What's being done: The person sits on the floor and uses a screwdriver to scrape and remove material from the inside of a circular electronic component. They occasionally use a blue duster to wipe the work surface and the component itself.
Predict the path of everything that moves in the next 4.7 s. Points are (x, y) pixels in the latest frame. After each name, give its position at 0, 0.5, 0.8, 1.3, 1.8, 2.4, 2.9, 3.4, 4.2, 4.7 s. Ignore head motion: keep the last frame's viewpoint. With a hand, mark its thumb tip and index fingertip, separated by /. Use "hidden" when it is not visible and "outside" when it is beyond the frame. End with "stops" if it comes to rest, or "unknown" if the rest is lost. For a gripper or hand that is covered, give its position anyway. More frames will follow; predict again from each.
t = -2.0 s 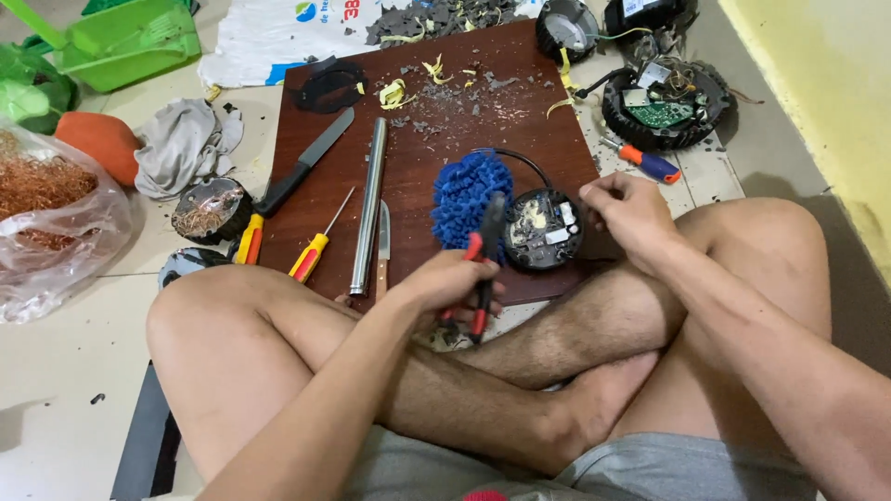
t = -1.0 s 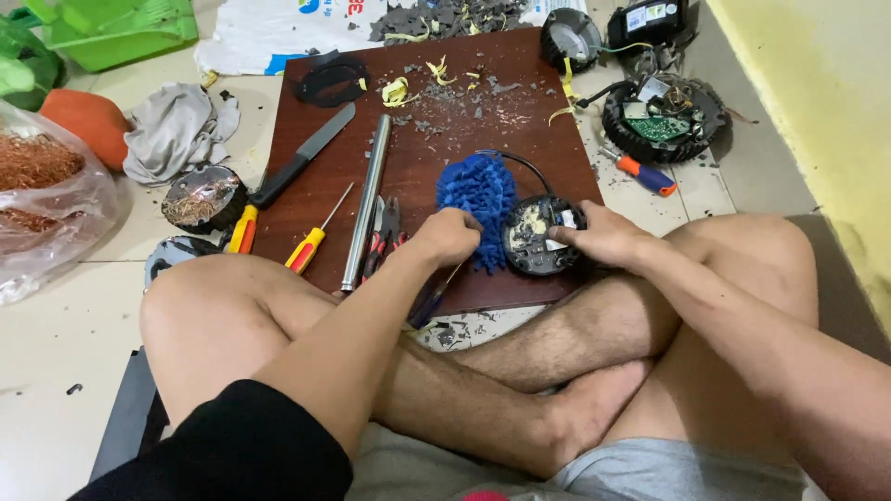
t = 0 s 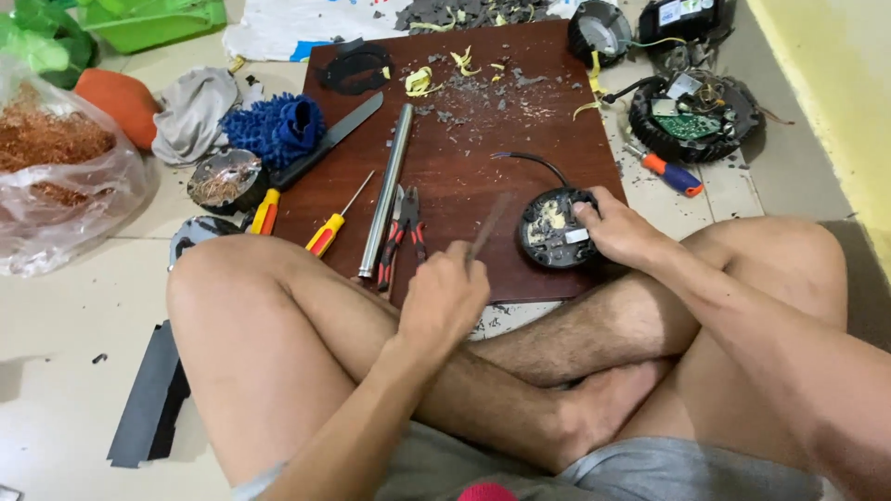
screwdriver with dark blue handle: (472, 253) (483, 283) (490, 287) (500, 294) (500, 292) (478, 296) (476, 298) (521, 294) (502, 285) (520, 277)
round black electronic component with cables: (560, 230) (556, 233) (557, 237) (562, 234) (562, 239) (565, 249) (555, 255) (565, 254) stops
left hand: (472, 267)/(468, 259) (496, 283)/(508, 284) (508, 294)/(518, 289) (515, 316)/(524, 295) (508, 321)/(525, 291) (491, 303)/(503, 293) (495, 313)/(508, 313) (553, 323)/(554, 303) (510, 315)/(518, 303) (535, 309)/(533, 296)
right hand: (576, 207)/(582, 196) (569, 212)/(566, 197) (570, 213)/(567, 201) (574, 211)/(573, 202) (568, 212)/(560, 206) (569, 219)/(564, 213) (554, 227)/(547, 223) (555, 225)/(556, 223) (569, 226)/(570, 228) (570, 226)/(574, 227)

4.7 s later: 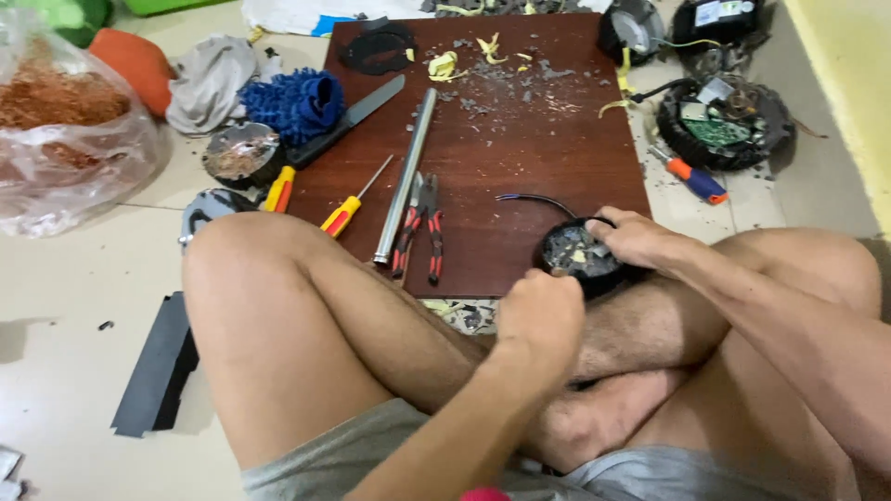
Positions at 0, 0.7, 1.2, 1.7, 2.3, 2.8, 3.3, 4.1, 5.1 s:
screwdriver with dark blue handle: (554, 276) (595, 272) (530, 261) hidden hidden hidden (564, 286) hidden (544, 271)
left hand: (553, 308)/(551, 294) (603, 273)/(610, 268) (528, 278)/(530, 265) (522, 294)/(527, 292) (524, 273)/(514, 265) (531, 261)/(517, 260) (571, 287)/(572, 286) (578, 278)/(595, 271) (542, 288)/(544, 283)
right hand: (590, 225)/(593, 226) (607, 213)/(612, 214) (599, 217)/(603, 217) (583, 223)/(585, 225) (577, 227)/(579, 230) (579, 227)/(580, 233) (576, 229)/(577, 233) (594, 220)/(599, 224) (595, 216)/(602, 219)

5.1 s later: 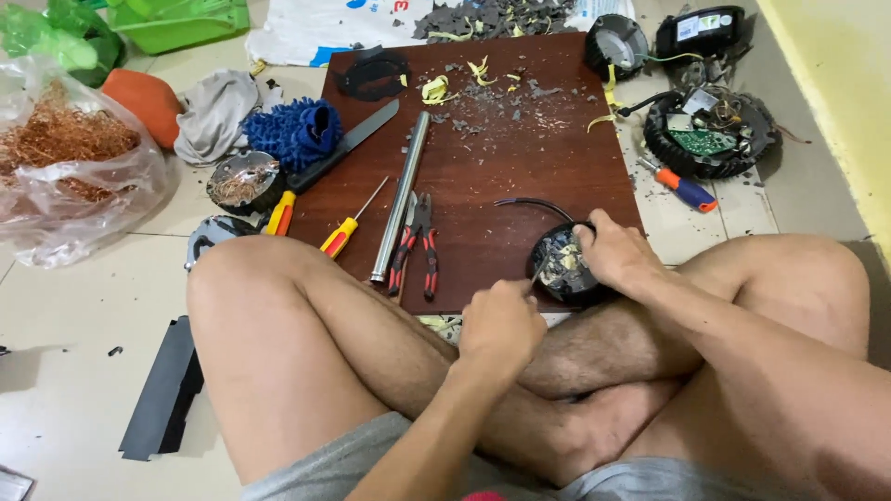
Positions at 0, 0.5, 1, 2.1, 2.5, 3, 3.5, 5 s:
screwdriver with dark blue handle: (530, 285) (531, 278) hidden (454, 260) (463, 259) (507, 295) hidden hidden
round black electronic component with cables: (569, 264) (574, 266) (582, 261) (562, 119) (561, 117) (579, 246) (572, 251) (563, 264)
left hand: (528, 303)/(532, 298) (529, 310)/(526, 291) (519, 281)/(516, 278) (442, 260)/(458, 250) (455, 267)/(464, 257) (494, 317)/(508, 311) (515, 292)/(501, 285) (511, 282)/(497, 276)
right hand: (580, 229)/(589, 232) (581, 232)/(586, 234) (580, 228)/(584, 226) (560, 136)/(601, 109) (562, 137)/(590, 105) (583, 225)/(589, 206) (576, 235)/(573, 204) (564, 244)/(559, 220)

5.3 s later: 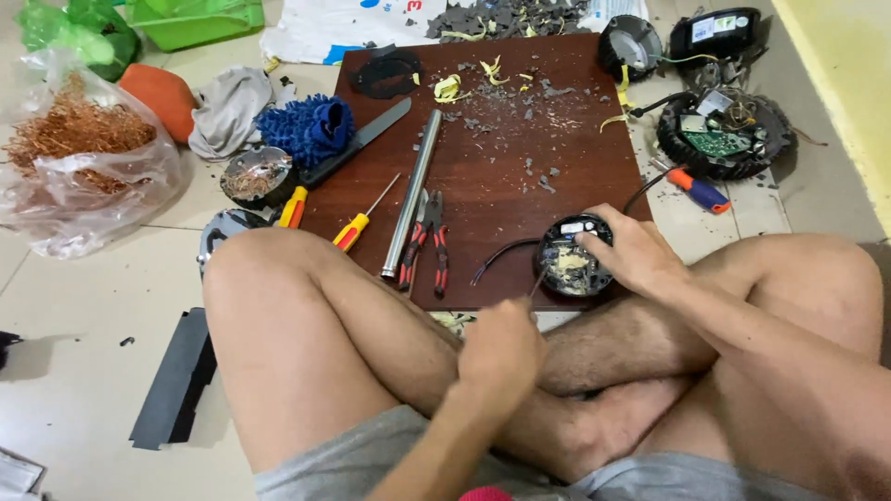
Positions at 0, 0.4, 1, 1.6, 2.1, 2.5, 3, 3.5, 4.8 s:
screwdriver with dark blue handle: (529, 298) hidden hidden (502, 276) (509, 283) (505, 278) (500, 271) hidden (487, 269)
left hand: (524, 328)/(526, 324) (549, 312)/(541, 312) (521, 297)/(523, 296) (494, 285)/(501, 280) (502, 288)/(500, 288) (541, 287)/(545, 294) (486, 271)/(499, 272) (525, 302)/(525, 296) (480, 273)/(489, 268)

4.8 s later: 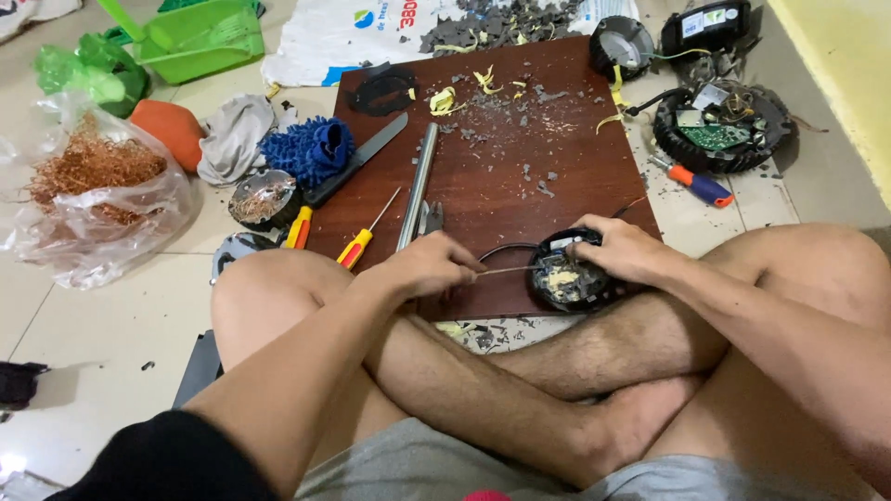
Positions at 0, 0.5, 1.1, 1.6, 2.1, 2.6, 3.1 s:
screwdriver with dark blue handle: (479, 274) (495, 286) (496, 279) (494, 294) (504, 291) (517, 287) hidden
left hand: (471, 279)/(481, 274) (485, 293)/(492, 293) (483, 282)/(500, 281) (488, 305)/(496, 298) (496, 297)/(506, 292) (495, 305)/(496, 309) (495, 302)/(500, 306)

